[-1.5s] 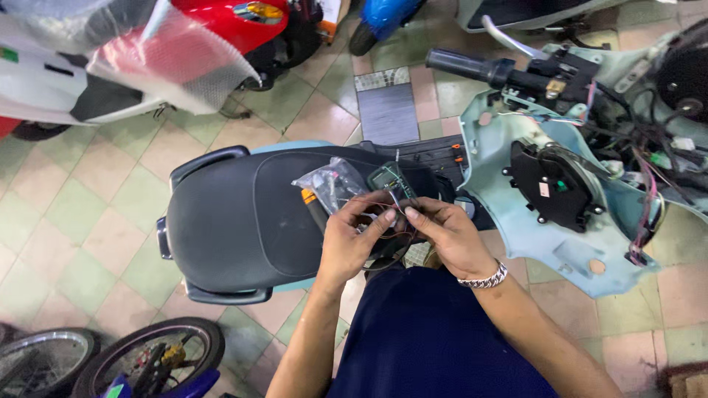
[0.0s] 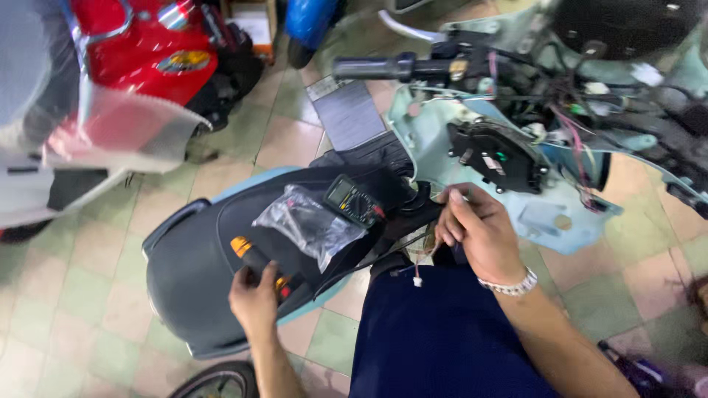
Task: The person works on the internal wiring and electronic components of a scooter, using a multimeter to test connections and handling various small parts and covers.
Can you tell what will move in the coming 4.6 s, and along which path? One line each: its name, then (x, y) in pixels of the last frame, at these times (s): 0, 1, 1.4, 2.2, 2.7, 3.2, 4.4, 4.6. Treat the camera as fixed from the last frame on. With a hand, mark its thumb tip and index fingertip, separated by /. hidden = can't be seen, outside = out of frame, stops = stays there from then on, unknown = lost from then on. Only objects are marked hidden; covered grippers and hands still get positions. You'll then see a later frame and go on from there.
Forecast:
black and orange throttle grip: (258, 263) (538, 68) (520, 107) stops
cable end with thin coloured wires: (440, 227) (670, 177) (653, 160) (680, 140) (688, 127) (692, 110) (643, 84) (641, 87)
small white wiring connector: hidden (641, 72) (641, 72) (598, 80) (608, 71) (592, 66) (610, 81) (611, 82)
left hand: (276, 260)/(262, 261) (597, 95)/(590, 66) (658, 137)/(652, 126) (592, 90)/(591, 71) (601, 77)/(589, 69) (593, 64)/(581, 77) (598, 89)/(596, 75) (602, 89)/(597, 76)
right hand: (459, 195)/(446, 202) (662, 157)/(638, 166) (634, 164)/(610, 161) (673, 124)/(667, 124) (674, 119)/(670, 119) (693, 98)/(673, 107) (646, 73)/(644, 85) (642, 77)/(644, 85)

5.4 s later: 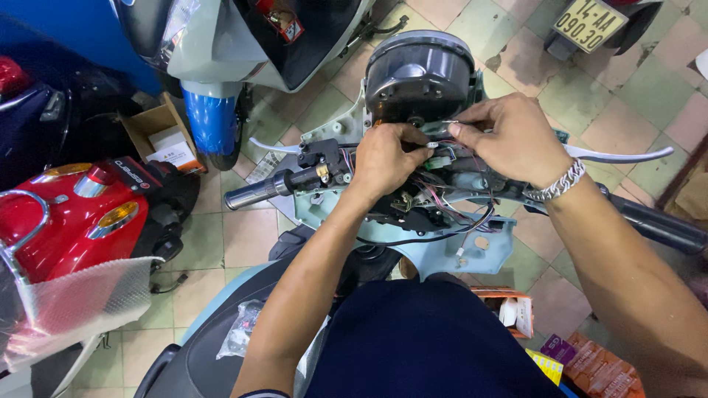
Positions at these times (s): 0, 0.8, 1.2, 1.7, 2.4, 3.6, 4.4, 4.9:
cable end with thin coloured wires: (456, 137) (458, 128) (455, 129) (455, 140) (453, 146) (443, 147) (450, 149) (448, 152)
right hand: (456, 131)/(456, 127) (461, 122)/(464, 123) (460, 128)/(460, 124) (457, 139)/(456, 121) (455, 143)/(458, 124) (444, 148)/(443, 139) (446, 149)/(446, 134) (451, 152)/(446, 144)

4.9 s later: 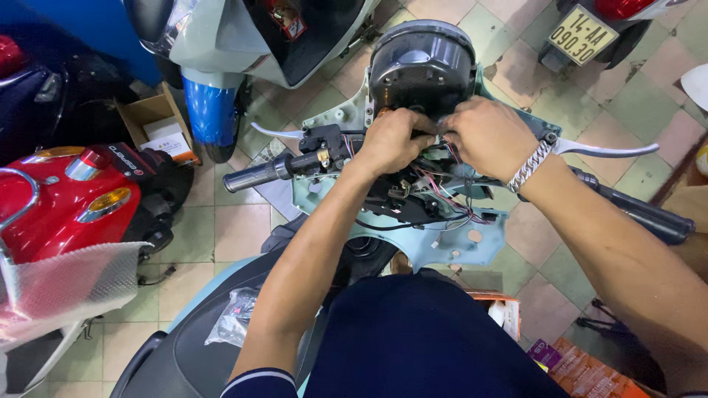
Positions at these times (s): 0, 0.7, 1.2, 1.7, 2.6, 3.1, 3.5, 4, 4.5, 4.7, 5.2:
cable end with thin coloured wires: (446, 140) (453, 142) (453, 130) (455, 129) (453, 141) stops
small white wiring connector: (436, 139) (436, 139) (445, 128) (449, 126) (440, 137) stops
left hand: (432, 142)/(435, 133) (431, 142)/(433, 129) (444, 134)/(443, 123) (443, 126)/(444, 116) (432, 143)/(436, 132) (432, 143)/(437, 131) (432, 141)/(433, 133) (431, 140)/(431, 128) stops
right hand: (449, 141)/(445, 133) (473, 145)/(459, 131) (461, 133)/(458, 125) (462, 128)/(457, 117) (457, 136)/(454, 127) (460, 136)/(458, 132) (453, 137)/(447, 133) (469, 131)/(454, 116) (469, 136)/(461, 128) (464, 136)/(453, 128) (459, 135)/(458, 122)

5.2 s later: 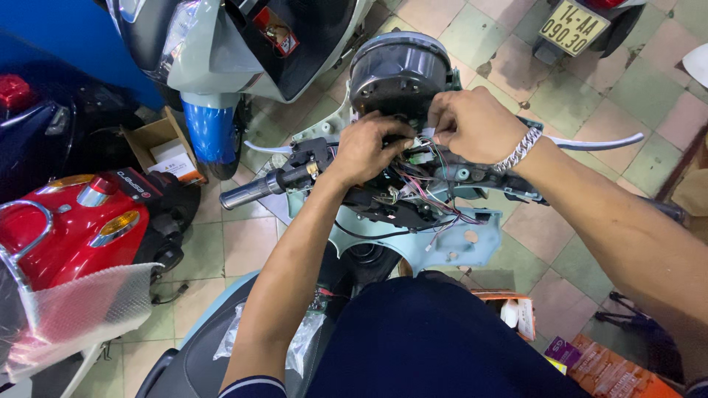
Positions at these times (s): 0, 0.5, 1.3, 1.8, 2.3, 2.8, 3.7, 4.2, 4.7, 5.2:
black and orange throttle grip: hidden hidden hidden (359, 157) (359, 157) (401, 253) (483, 381) (495, 374) (509, 389) (559, 341)
cable end with thin coloured wires: (435, 144) (435, 143) (431, 142) (455, 142) stops
left hand: (410, 146)/(409, 134) (411, 147)/(410, 134) (410, 144)/(411, 133) (331, 172)/(329, 159) (354, 214)/(313, 195) (423, 317)/(384, 292) outside/(439, 378) outside/(472, 381) outside/(485, 388) (395, 257)/(399, 249)
right hand: (440, 140)/(438, 127) (440, 139)/(441, 128) (438, 140)/(434, 134) (443, 192)/(445, 179) (373, 292)/(371, 282) (429, 285)/(403, 261) outside outside outside (548, 379)/(549, 370)

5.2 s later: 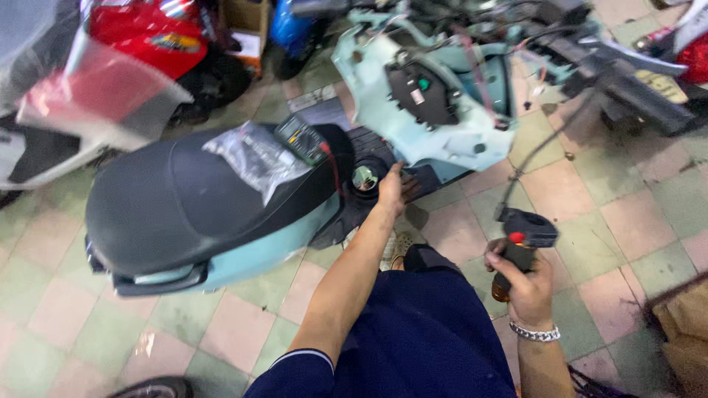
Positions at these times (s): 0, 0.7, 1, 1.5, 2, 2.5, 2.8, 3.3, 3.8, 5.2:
black and orange throttle grip: (517, 254) (517, 197) (519, 164) (550, 152) (531, 144) (521, 129) (538, 150) (555, 185) (554, 188) (501, 213)
light blue handlebar cover with display: (426, 99) (410, 106) (414, 76) (436, 50) (441, 2) outside outside outside outside outside
left hand: (398, 164)/(403, 167) (383, 145)/(387, 149) (374, 110)/(380, 127) (378, 84)/(380, 79) (393, 16)/(397, 4) outside (394, 43)/(385, 41) (455, 34)/(461, 28) (481, 62)/(488, 68) (517, 168)/(520, 172)
right hand: (494, 257)/(499, 251) (491, 191)/(503, 188) (496, 147)/(509, 148) (533, 117)/(537, 126) (506, 120)/(517, 123) (498, 97)/(504, 78) (517, 116)/(525, 102) (542, 149)/(546, 145) (550, 154)/(550, 152) (506, 208)/(483, 206)

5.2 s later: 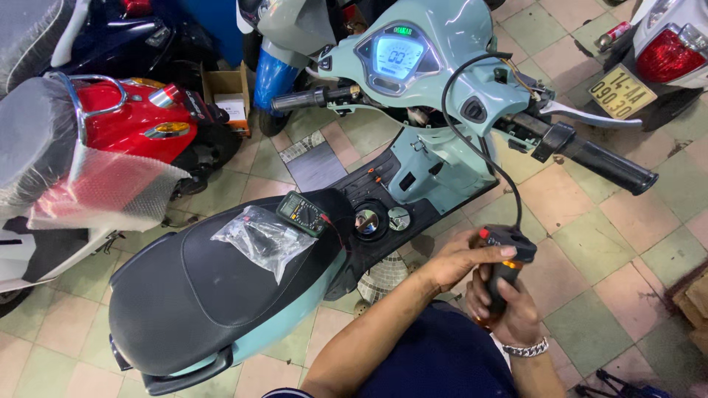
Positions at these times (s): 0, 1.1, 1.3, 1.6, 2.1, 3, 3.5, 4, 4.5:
black and orange throttle grip: (503, 276) (492, 293) (500, 296) (508, 298) (503, 289) (473, 301) (497, 304) (512, 245) (511, 226)
left hand: (509, 251)/(513, 243) (500, 260)/(514, 270) (505, 261)/(522, 273) (510, 249)/(523, 253) (476, 230)/(501, 244) (461, 257)/(494, 271) (467, 263)/(495, 245) (496, 255)/(501, 211) (500, 232)/(493, 194)
right hand: (507, 283)/(485, 278) (480, 284)/(477, 279) (484, 286)/(484, 277) (494, 291)/(494, 291) (506, 295)/(486, 297) (476, 321)/(456, 312) (500, 298)/(476, 281) (504, 268)/(493, 250) (498, 247)/(502, 224)

